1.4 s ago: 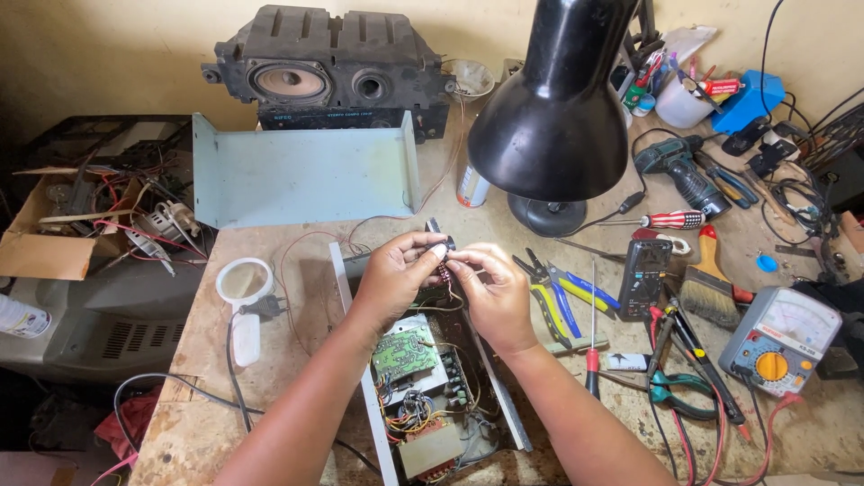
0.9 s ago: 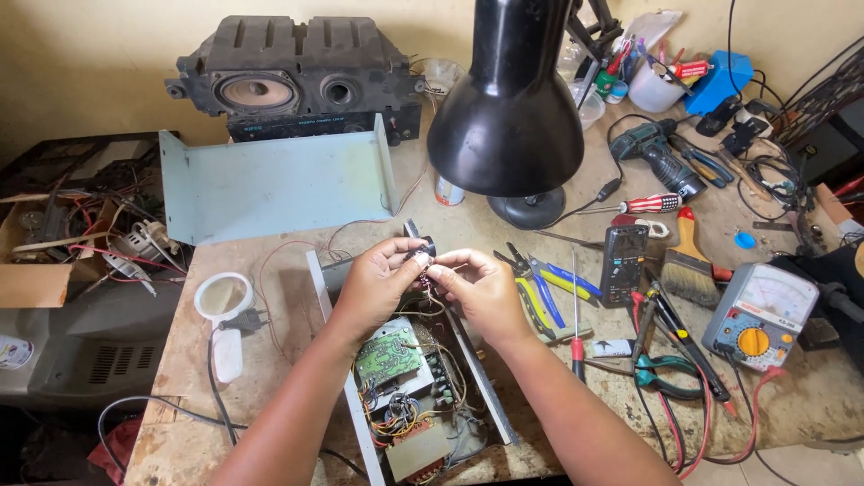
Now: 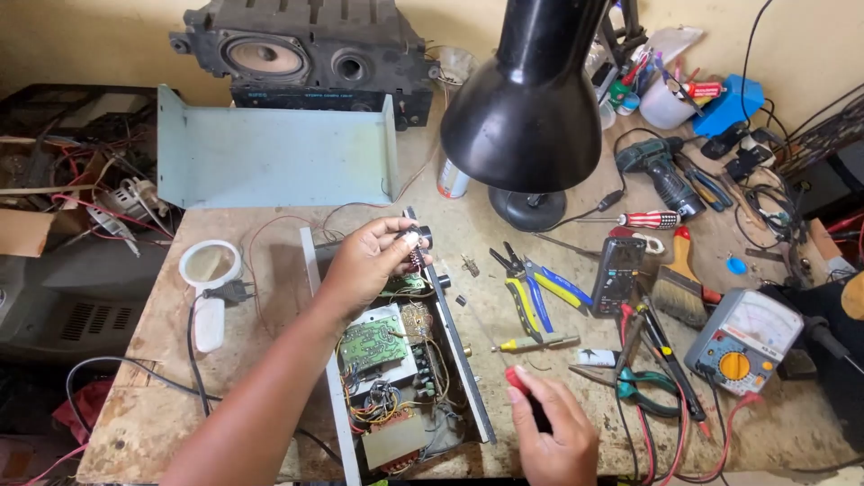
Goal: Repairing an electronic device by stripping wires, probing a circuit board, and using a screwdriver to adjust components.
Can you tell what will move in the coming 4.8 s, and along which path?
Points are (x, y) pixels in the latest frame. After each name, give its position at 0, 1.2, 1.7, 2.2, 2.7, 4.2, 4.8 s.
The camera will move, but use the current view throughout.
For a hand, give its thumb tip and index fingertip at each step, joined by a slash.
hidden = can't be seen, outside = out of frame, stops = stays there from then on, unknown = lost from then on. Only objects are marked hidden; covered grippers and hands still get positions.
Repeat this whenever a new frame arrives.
long screwdriver with red and black handle: (510, 371) (488, 359) (488, 359) (489, 353) (489, 350) (496, 344) (497, 339)
right hand: (513, 398)/(521, 372) (481, 384)/(497, 356) (484, 383)/(497, 357) (493, 373)/(491, 355) (493, 369)/(492, 353) (496, 363)/(501, 342) (498, 361)/(504, 338)

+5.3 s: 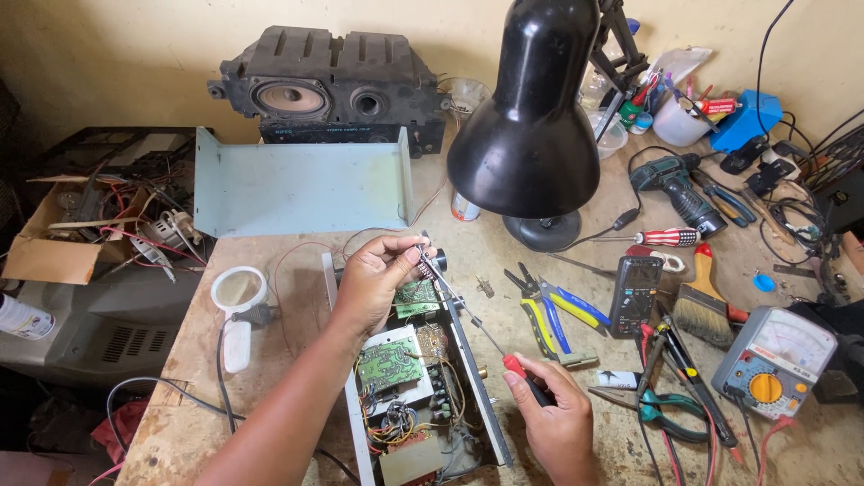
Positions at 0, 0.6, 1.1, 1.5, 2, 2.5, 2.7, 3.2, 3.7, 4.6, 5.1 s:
long screwdriver with red and black handle: (509, 358) (500, 359) (497, 361) (496, 362) (495, 363) (495, 363) (495, 363) (493, 362) (495, 360) (521, 356) (595, 397)
right hand: (509, 379)/(514, 357) (500, 379)/(506, 359) (497, 382)/(503, 361) (495, 382)/(502, 363) (491, 386)/(500, 364) (492, 385)/(500, 364) (491, 386)/(499, 363) (499, 382)/(496, 363) (501, 378)/(497, 362) (525, 378)/(518, 363) (599, 416)/(606, 399)

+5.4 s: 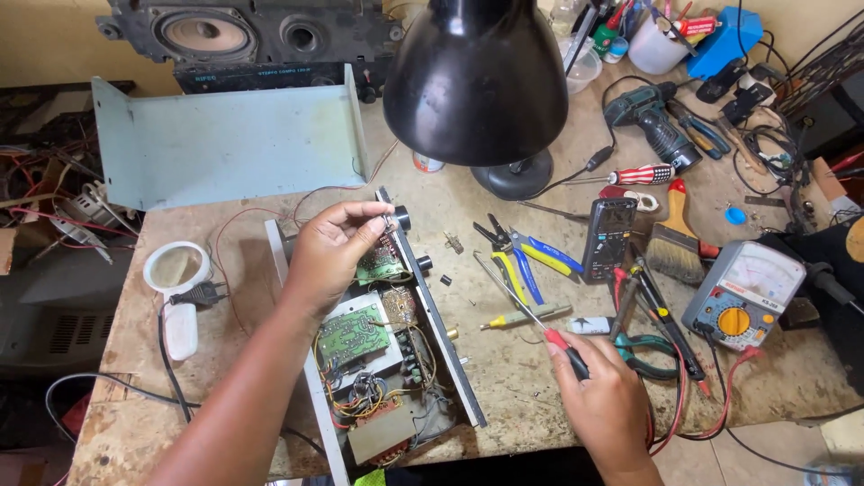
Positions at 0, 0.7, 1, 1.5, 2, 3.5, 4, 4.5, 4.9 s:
long screwdriver with red and black handle: (549, 332) (520, 317) (509, 319) (504, 324) (502, 324) (484, 334) stops
small wired switch circuit board: (387, 231) (401, 253) (400, 252) (397, 251) (396, 248) (384, 232) stops
left hand: (382, 224)/(388, 208) (400, 248)/(408, 212) (400, 248)/(408, 208) (399, 247)/(408, 211) (401, 244)/(407, 210) (378, 219)/(382, 209) stops
right hand: (553, 352)/(561, 334) (528, 337)/(534, 317) (513, 340)/(521, 318) (507, 345)/(516, 320) (505, 347)/(516, 319) (485, 356)/(498, 333) stops

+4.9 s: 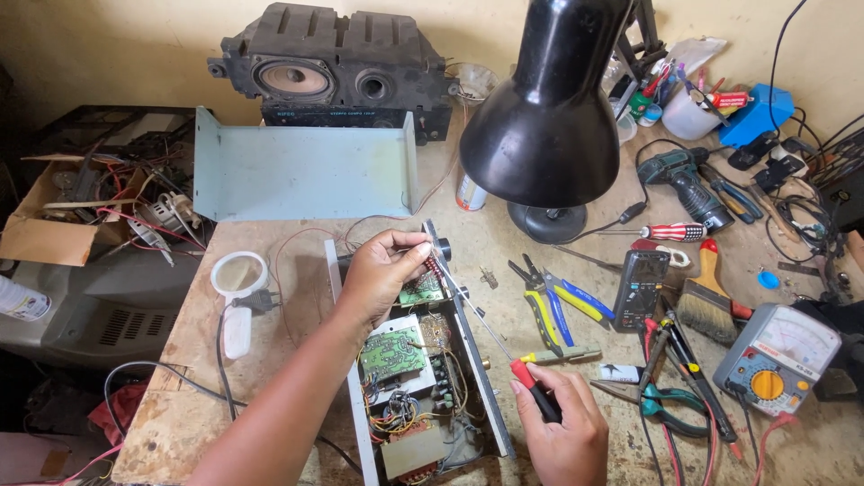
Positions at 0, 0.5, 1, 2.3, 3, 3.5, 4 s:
left hand: (428, 250)/(429, 240) (431, 252)/(431, 236) (434, 256)/(430, 239) (438, 259)/(436, 243) (429, 254)/(435, 235) (437, 256)/(443, 242) (439, 259)/(447, 248)
right hand: (515, 388)/(530, 367) (516, 386)/(529, 367) (516, 388)/(522, 364) (513, 385)/(504, 373) (513, 379)/(495, 375) (519, 386)/(527, 358) (518, 382)/(511, 372)

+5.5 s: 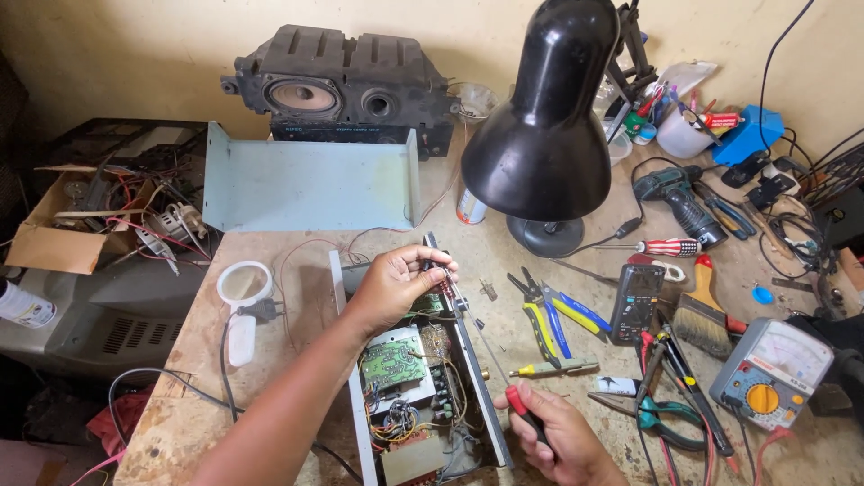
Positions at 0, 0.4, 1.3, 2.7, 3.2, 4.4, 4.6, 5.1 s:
long screwdriver with red and black handle: (510, 390) (511, 384) (503, 372) (492, 281) (497, 280) (502, 286) (502, 284) (497, 279)
small wired switch circuit board: (441, 279) (443, 280) (428, 261) (445, 290) (453, 293) (454, 295) (453, 296) (450, 289)
left hand: (444, 273)/(451, 265) (445, 273)/(451, 263) (423, 249)/(429, 250) (444, 277)/(445, 269) (451, 291)/(449, 280) (455, 301)/(455, 279) (456, 309)/(458, 279) (448, 292)/(443, 278)
right hand: (518, 391)/(496, 402) (518, 390)/(500, 394) (508, 383)/(496, 379) (451, 298)/(469, 290) stops

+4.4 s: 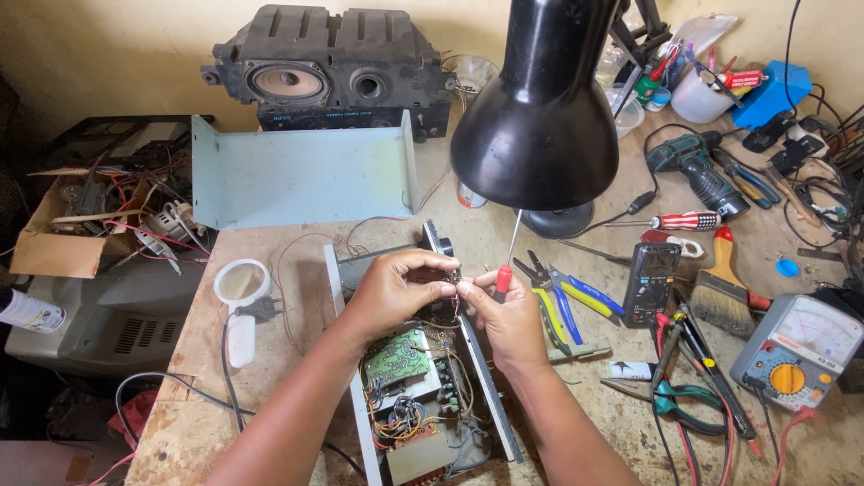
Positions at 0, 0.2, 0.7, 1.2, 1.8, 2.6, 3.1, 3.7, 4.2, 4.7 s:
long screwdriver with red and black handle: (506, 270) (506, 267) (499, 263) (522, 343) (516, 389) (519, 382) (525, 372) (517, 384) (515, 379) (513, 364)
small wired switch circuit board: (455, 282) (454, 283) (450, 276) (443, 281) (439, 273) (438, 268) (439, 267) (442, 267) (441, 265) (434, 259)
left hand: (455, 289)/(454, 266) (457, 297)/(458, 265) (448, 280)/(443, 265) (444, 278)/(438, 272) (437, 265)/(432, 260) (437, 262)/(432, 257) (440, 262)/(434, 257) (440, 264)/(431, 260) (439, 263)/(430, 260) (431, 257)/(424, 253)
right hand: (459, 284)/(476, 282) (459, 284)/(476, 280) (451, 284)/(472, 277) (525, 368)/(525, 334) (516, 410)/(523, 384) (513, 403)/(526, 385) (522, 388)/(524, 376) (526, 384)/(505, 389) (520, 383)/(505, 387) (516, 369)/(505, 373)

